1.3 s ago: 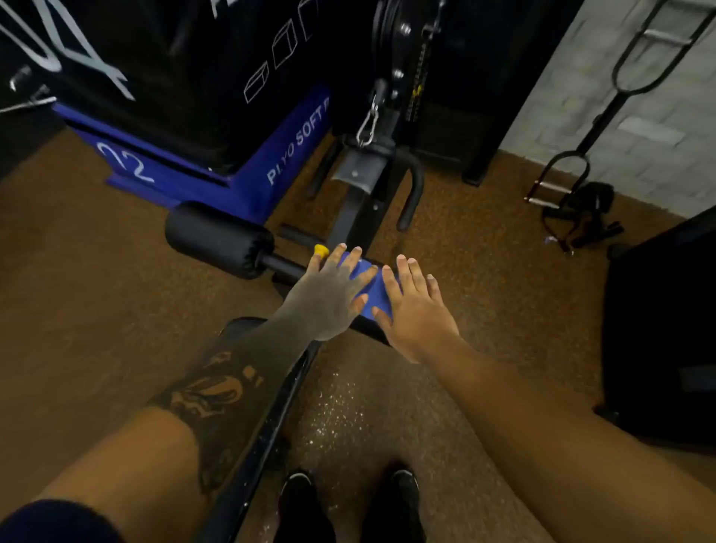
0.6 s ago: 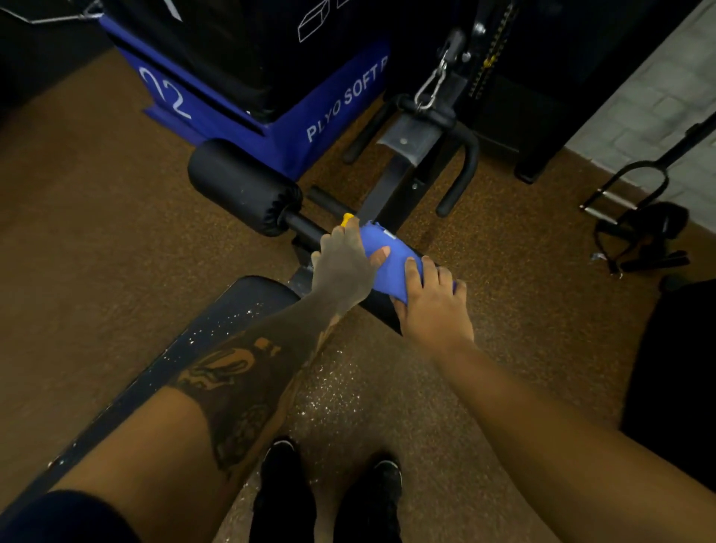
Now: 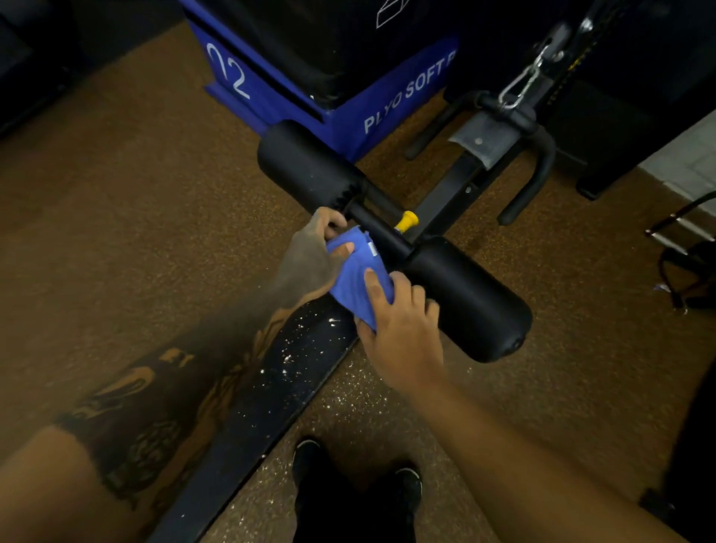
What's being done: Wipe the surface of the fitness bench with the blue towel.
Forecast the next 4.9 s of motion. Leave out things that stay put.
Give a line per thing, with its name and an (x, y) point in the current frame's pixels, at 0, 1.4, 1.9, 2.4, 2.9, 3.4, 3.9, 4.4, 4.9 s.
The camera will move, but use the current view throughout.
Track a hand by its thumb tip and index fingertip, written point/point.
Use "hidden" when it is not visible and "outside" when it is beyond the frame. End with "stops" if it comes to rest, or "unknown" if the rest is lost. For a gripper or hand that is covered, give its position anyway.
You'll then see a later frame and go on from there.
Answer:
blue folded towel: (360, 277) (321, 297) (314, 305) (306, 303) (305, 294) (323, 309) (327, 332) (336, 318) (312, 326)
left hand: (346, 244)/(345, 224) (334, 379)/(277, 329) (333, 376)/(278, 336) (331, 376)/(275, 335) (326, 380)/(270, 338) (327, 384)/(270, 341) (325, 393)/(274, 348) (319, 400)/(257, 352) (317, 401)/(249, 354)
right hand: (359, 319)/(375, 270) (309, 313)/(299, 277) (308, 327)/(292, 291) (299, 320)/(280, 287) (292, 314)/(279, 279) (312, 324)/(306, 287) (316, 357)/(317, 316) (325, 338)/(338, 301) (300, 345)/(291, 303)

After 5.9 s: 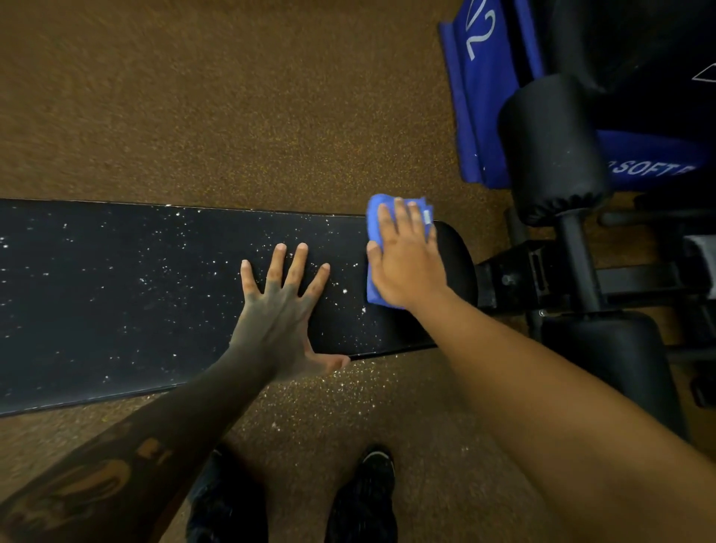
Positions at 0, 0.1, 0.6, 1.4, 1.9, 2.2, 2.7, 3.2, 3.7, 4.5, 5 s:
blue folded towel: (398, 246) (385, 248) (386, 243) (403, 291) (380, 311) (375, 312) (366, 312) (349, 308) (357, 276) (340, 252) (325, 256)
left hand: (352, 359)/(321, 257) (351, 359)/(321, 258) (352, 359)/(320, 259) (345, 366)/(323, 263) (337, 371)/(322, 268) (325, 378)/(316, 272) (318, 374)/(306, 270) (317, 372)/(292, 264) (314, 374)/(278, 261) (300, 375)/(270, 259) (282, 380)/(255, 257)
right hand: (374, 244)/(387, 208) (356, 249)/(366, 208) (361, 238)/(372, 202) (384, 308)/(401, 263) (346, 337)/(371, 290) (352, 318)/(360, 274) (349, 310)/(362, 267) (326, 312)/(334, 265) (329, 272)/(352, 229) (316, 243)/(328, 204) (300, 251)/(308, 207)

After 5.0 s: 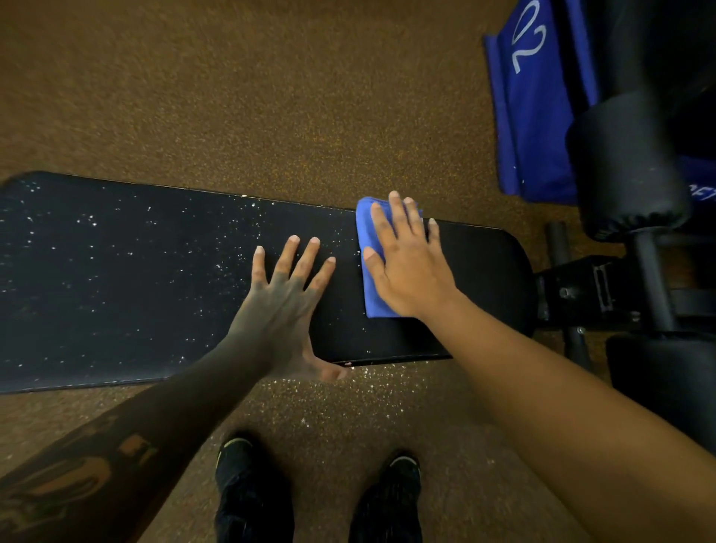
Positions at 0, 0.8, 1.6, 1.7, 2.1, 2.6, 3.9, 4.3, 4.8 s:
blue folded towel: (393, 255) (381, 247) (357, 289) (392, 286) (403, 319) (335, 314) (292, 241) (279, 226) (261, 230)
left hand: (352, 374)/(327, 252) (327, 372)/(301, 249) (310, 377)/(301, 255) (310, 379)/(302, 255) (305, 379)/(297, 255) (294, 374)/(271, 258) (274, 377)/(237, 254) (270, 376)/(232, 255) (262, 380)/(223, 259)
right hand: (370, 248)/(379, 206) (359, 237)/(374, 205) (345, 292)/(347, 253) (378, 282)/(391, 247) (385, 321)/(406, 288) (317, 333)/(326, 288) (263, 241)/(269, 198) (260, 219)/(258, 182) (242, 238)/(234, 199)

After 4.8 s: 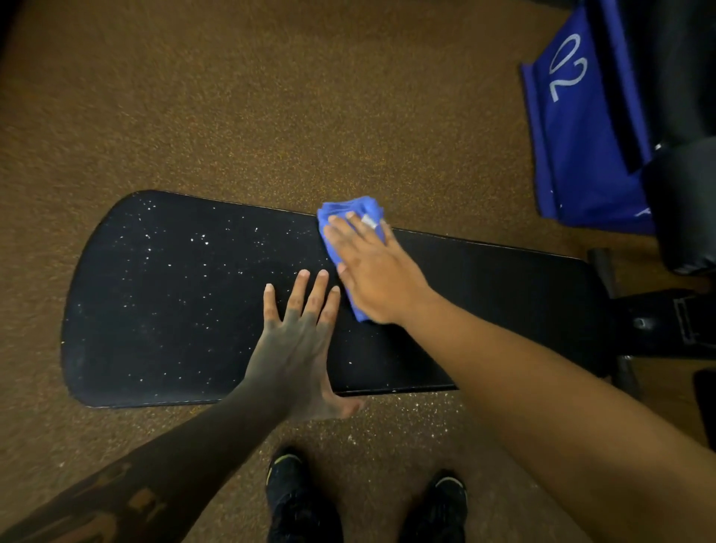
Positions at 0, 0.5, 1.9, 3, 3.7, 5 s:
blue folded towel: (360, 253) (397, 259) (419, 340) (356, 322) (327, 286) (316, 245)
left hand: (372, 403)/(331, 282) (351, 408)/(330, 285) (339, 405)/(326, 286) (315, 402)/(291, 281) (314, 402)/(283, 281) (288, 399)/(250, 277)
right hand: (343, 261)/(334, 223) (369, 258)/(385, 219) (405, 351)/(426, 316) (329, 333)/(344, 289) (311, 300)/(306, 256) (294, 247)/(302, 207)

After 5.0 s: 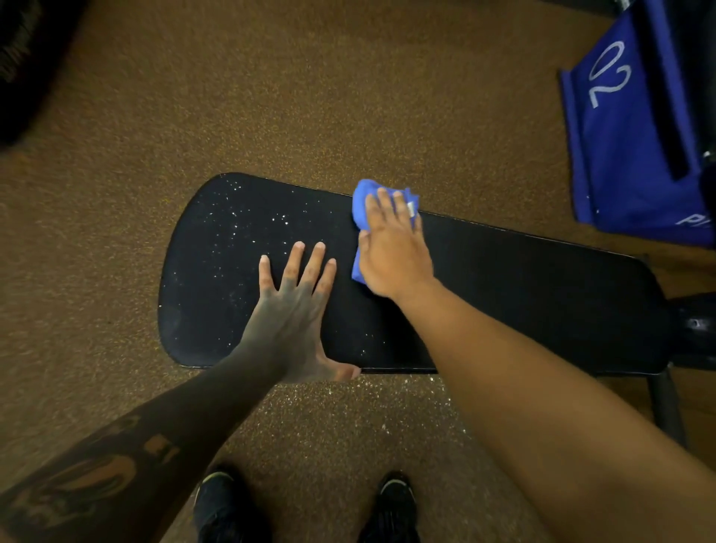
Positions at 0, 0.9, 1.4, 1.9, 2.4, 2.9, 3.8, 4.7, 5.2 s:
blue folded towel: (385, 231) (385, 290) (375, 330) (365, 309) (334, 273) (361, 240) (302, 229) (289, 205) (234, 210)
left hand: (364, 370)/(327, 256) (340, 376)/(323, 260) (340, 375)/(323, 261) (319, 374)/(295, 258) (318, 374)/(290, 256) (318, 376)/(284, 252) (241, 263)/(208, 220) (209, 249)/(162, 222) (187, 241)/(176, 223)
right hand: (366, 231)/(373, 195) (371, 302)/(372, 259) (354, 345)/(365, 303) (356, 308)/(366, 269) (316, 275)/(318, 236) (347, 227)/(354, 194) (283, 234)/(282, 196) (275, 199)/(277, 168) (227, 212)/(207, 188)

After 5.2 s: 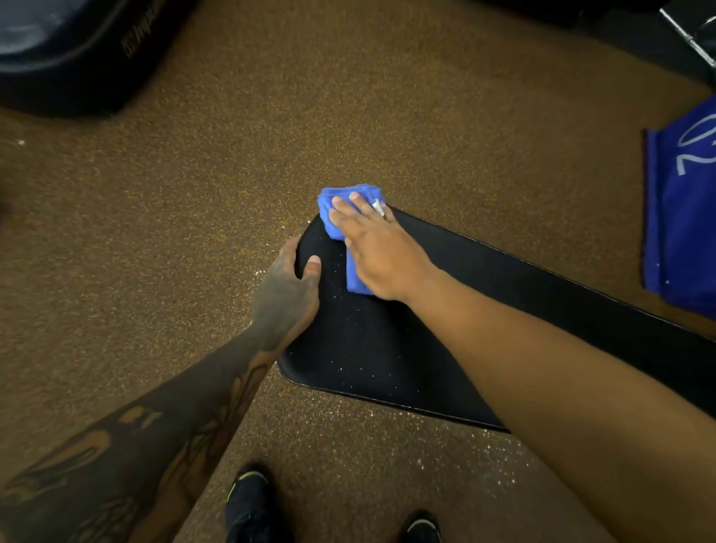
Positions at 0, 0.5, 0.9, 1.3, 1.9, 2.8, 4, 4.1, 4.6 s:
blue folded towel: (359, 233) (360, 219) (349, 238) (366, 231) (350, 262) (313, 318) (313, 341) (320, 362) (345, 333)
left hand: (312, 256)/(298, 234) (309, 256)/(298, 235) (294, 257)/(303, 251) (290, 260)/(308, 252) (293, 266)/(317, 259) (269, 264)/(300, 264) (273, 267)/(304, 267) (278, 269)/(314, 270) (293, 270)/(309, 265)
right hand: (354, 234)/(336, 206) (351, 223)/(336, 194) (329, 245)/(322, 204) (350, 229)/(350, 195) (348, 267)/(334, 239) (320, 346)/(283, 314) (340, 369)/(293, 353) (351, 379)/(304, 368) (349, 371)/(318, 337)

